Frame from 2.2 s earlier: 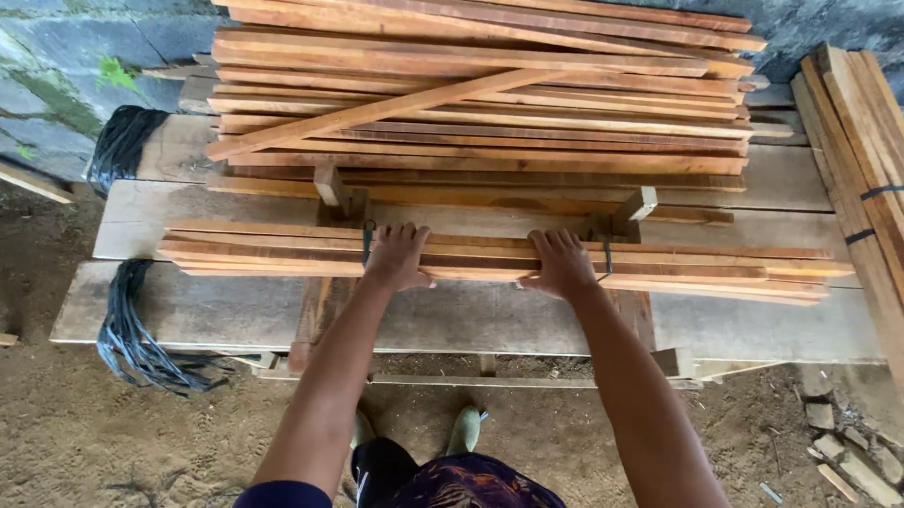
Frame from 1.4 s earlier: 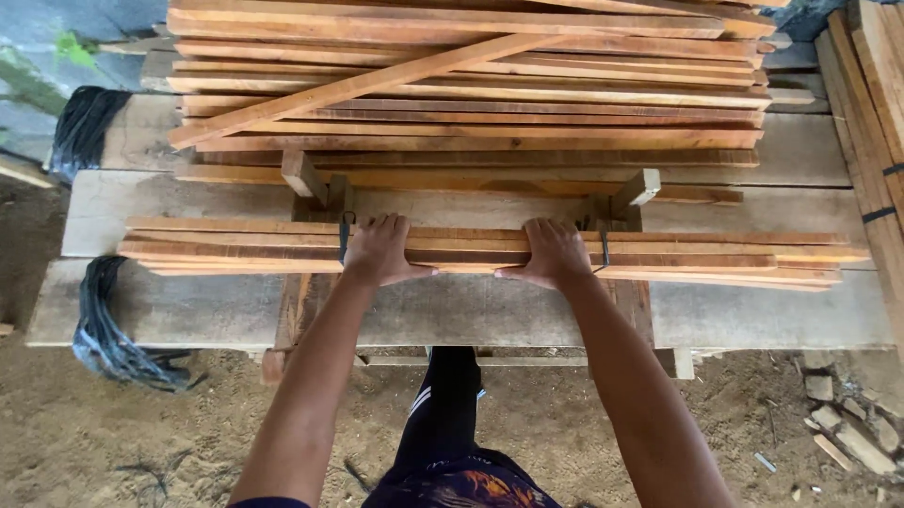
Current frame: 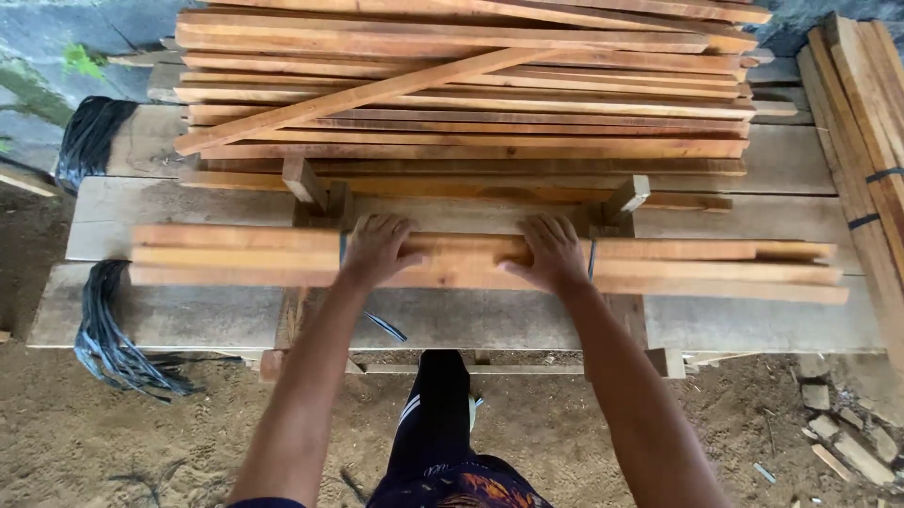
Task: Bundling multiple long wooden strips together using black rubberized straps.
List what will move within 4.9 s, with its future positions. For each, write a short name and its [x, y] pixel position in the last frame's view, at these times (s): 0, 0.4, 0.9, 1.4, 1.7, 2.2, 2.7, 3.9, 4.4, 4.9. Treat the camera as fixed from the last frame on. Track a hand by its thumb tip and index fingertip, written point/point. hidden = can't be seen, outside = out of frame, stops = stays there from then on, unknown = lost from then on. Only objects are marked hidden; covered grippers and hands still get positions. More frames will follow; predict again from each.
strapped bundle of wooden strips: [477, 261] [481, 248] [481, 246] [482, 232] [481, 230] [474, 227] [485, 220] [495, 231] [490, 227] [494, 223]
left hand: [422, 256]/[412, 222] [416, 243]/[403, 214] [416, 243]/[421, 223] [406, 250]/[425, 207] [401, 251]/[423, 206] [395, 255]/[411, 219] [454, 244]/[436, 203] [458, 240]/[439, 217] [454, 229]/[443, 215] [451, 223]/[443, 210]
right hand: [502, 266]/[519, 222] [510, 259]/[531, 217] [528, 253]/[527, 228] [540, 248]/[530, 211] [542, 248]/[530, 210] [543, 255]/[528, 209] [520, 245]/[523, 194] [520, 258]/[550, 222] stops

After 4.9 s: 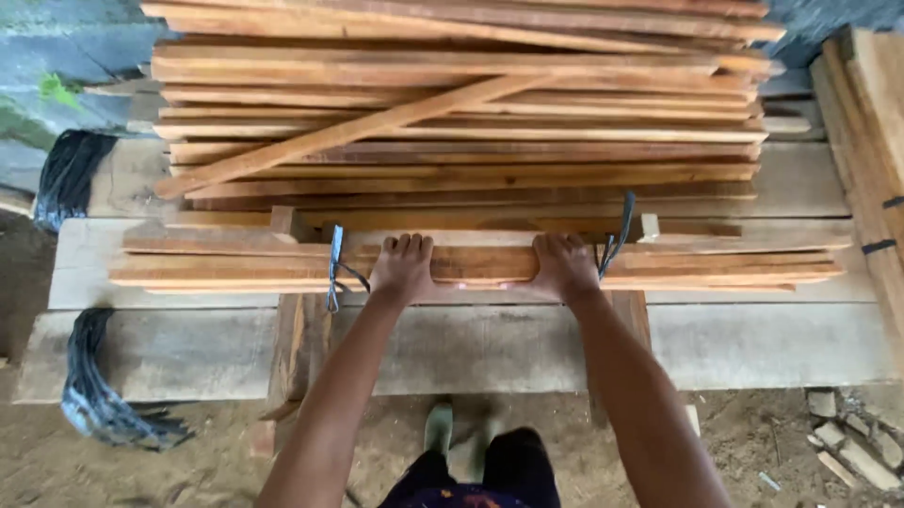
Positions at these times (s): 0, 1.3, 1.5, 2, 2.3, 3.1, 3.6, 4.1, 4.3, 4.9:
strapped bundle of wooden strips: [480, 262] [431, 266] [432, 268] [431, 264] [431, 266] [468, 270] [475, 270] [471, 273] stops
left hand: [435, 265]/[427, 252] [534, 296]/[529, 249] [533, 294]/[532, 248] [534, 293]/[534, 249] [535, 293]/[538, 250] [455, 291]/[455, 246] [408, 294]/[398, 247] [417, 300]/[398, 246] [416, 297]/[396, 246] [416, 300]/[389, 259]
right hand: [509, 293]/[538, 253] [637, 298]/[632, 239] [640, 292]/[637, 246] [642, 292]/[640, 250] [645, 294]/[647, 254] [545, 312]/[601, 243] [519, 303]/[546, 239] [513, 300]/[533, 261] [511, 298]/[535, 263] [518, 292]/[534, 267]

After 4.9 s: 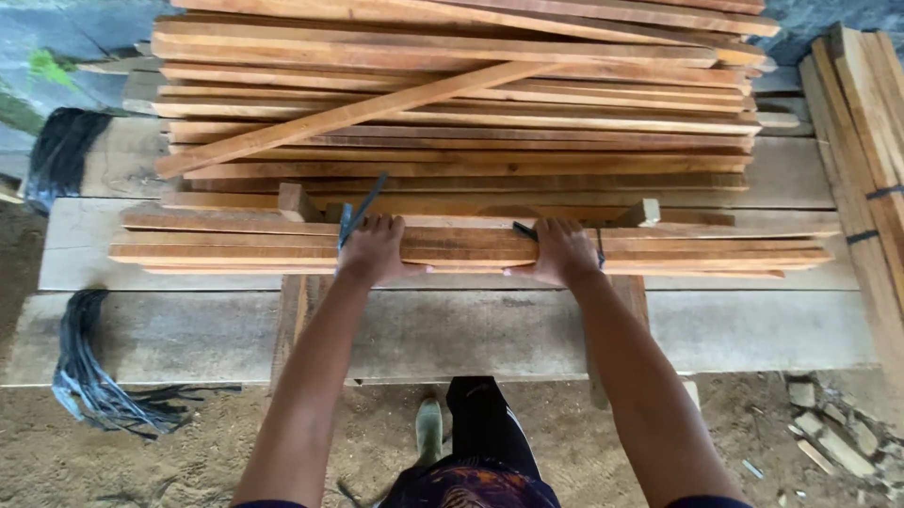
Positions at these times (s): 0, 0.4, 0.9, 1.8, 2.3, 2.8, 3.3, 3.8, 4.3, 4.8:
strapped bundle of wooden strips: [470, 246] [468, 251] [469, 281] [470, 262] [470, 256] [472, 252] [458, 253] [456, 251] [465, 255] [580, 250]
left hand: [420, 269]/[393, 227] [419, 277]/[390, 233] [422, 296]/[388, 254] [412, 252]/[399, 232] [415, 243]/[402, 226] [435, 268]/[435, 260] [403, 248]/[411, 274] [370, 238]/[392, 261] [343, 240]/[373, 238] [410, 204]/[463, 179]
right hand: [522, 261]/[538, 235] [508, 281]/[533, 239] [506, 306]/[530, 267] [512, 262]/[534, 233] [512, 252]/[534, 226] [498, 238]/[524, 227] [468, 215]/[475, 216] [466, 228]/[484, 236] [484, 268]/[527, 257] [612, 288]/[688, 247]

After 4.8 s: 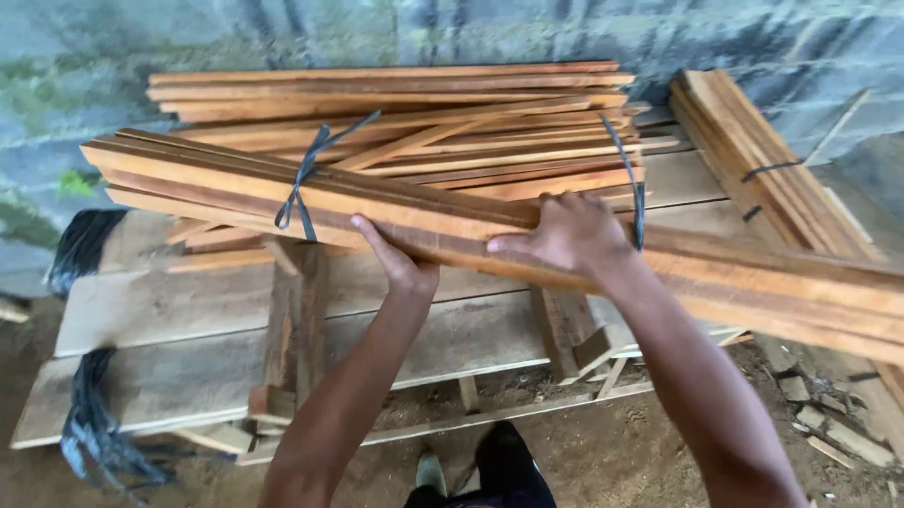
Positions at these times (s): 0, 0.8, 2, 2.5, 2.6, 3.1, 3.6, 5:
strapped bundle of wooden strips: [473, 231] [770, 243] [861, 210] [841, 218] [835, 222] [803, 242] [805, 235] [832, 240]
left hand: [346, 214]/[389, 204] [624, 176]/[628, 198] [801, 163]/[747, 195] [777, 187]/[727, 202] [776, 187]/[724, 202] [764, 231]/[708, 217] [759, 235]/[718, 218] [811, 249]/[745, 205]
right hand: [492, 246]/[545, 217] [762, 276]/[825, 273] [834, 253]/[874, 271] [823, 255]/[862, 277] [818, 256]/[858, 276] [780, 269]/[819, 279] [791, 278]/[817, 271] [809, 305]/[833, 306]

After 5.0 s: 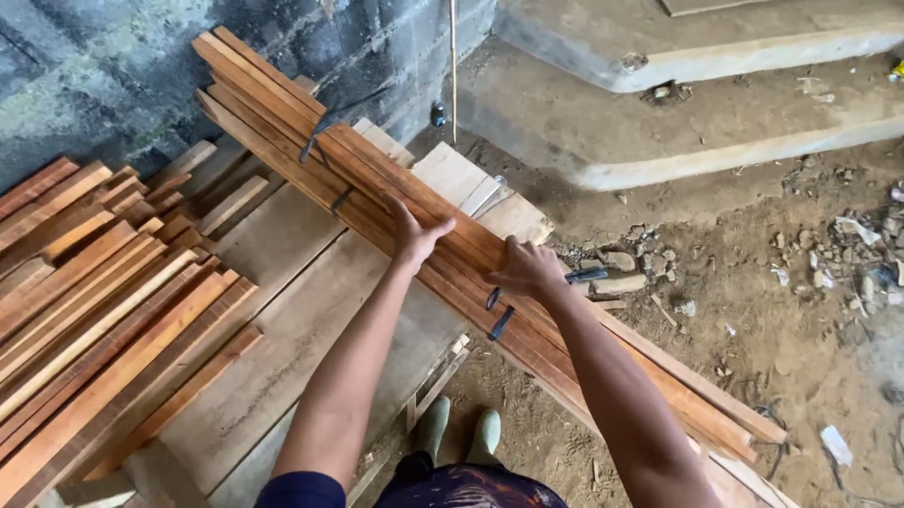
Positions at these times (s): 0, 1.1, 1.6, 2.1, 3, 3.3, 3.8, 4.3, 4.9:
strapped bundle of wooden strips: [445, 229] [442, 228] [442, 234] [438, 226] [428, 208] [233, 102] stops
left hand: [458, 218]/[387, 194] [456, 213]/[394, 198] [454, 209]/[399, 185] [468, 242]/[479, 215] [378, 317]/[367, 287] [234, 422]/[217, 385] outside outside outside
right hand: [484, 282]/[512, 257] [474, 279]/[495, 254] [468, 254]/[495, 246] [475, 237]/[482, 243] [408, 297]/[421, 262] [264, 404]/[278, 341] outside/[85, 454] outside outside

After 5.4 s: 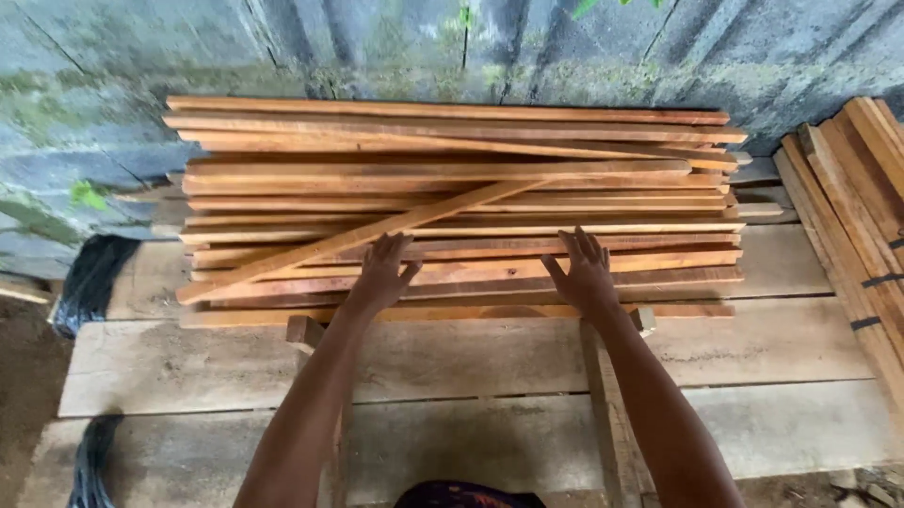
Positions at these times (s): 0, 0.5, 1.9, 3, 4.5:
single long wooden strip: [459, 313] [459, 313] [480, 272] [482, 273] [464, 359]
left hand: [421, 268]/[413, 241] [404, 284]/[399, 264] [383, 298]/[381, 273] [394, 292]/[367, 269] [403, 374]/[391, 364]
right hand: [543, 262]/[559, 235] [534, 272]/[544, 250] [530, 272]/[544, 255] [544, 277]/[566, 263] [536, 365]/[550, 357]

